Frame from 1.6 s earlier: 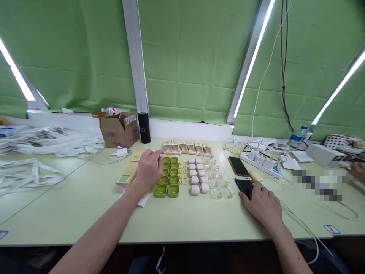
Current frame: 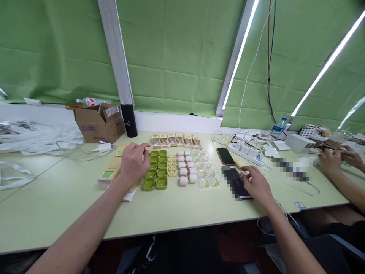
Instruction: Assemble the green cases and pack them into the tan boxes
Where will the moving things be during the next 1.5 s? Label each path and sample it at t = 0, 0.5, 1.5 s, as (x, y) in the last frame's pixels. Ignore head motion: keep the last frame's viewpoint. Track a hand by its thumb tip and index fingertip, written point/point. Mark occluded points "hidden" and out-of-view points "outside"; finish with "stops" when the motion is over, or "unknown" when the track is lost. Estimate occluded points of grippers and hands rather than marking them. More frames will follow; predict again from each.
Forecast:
right hand: (241, 172)/(240, 170) (240, 186)/(233, 181) (250, 184)/(244, 190)

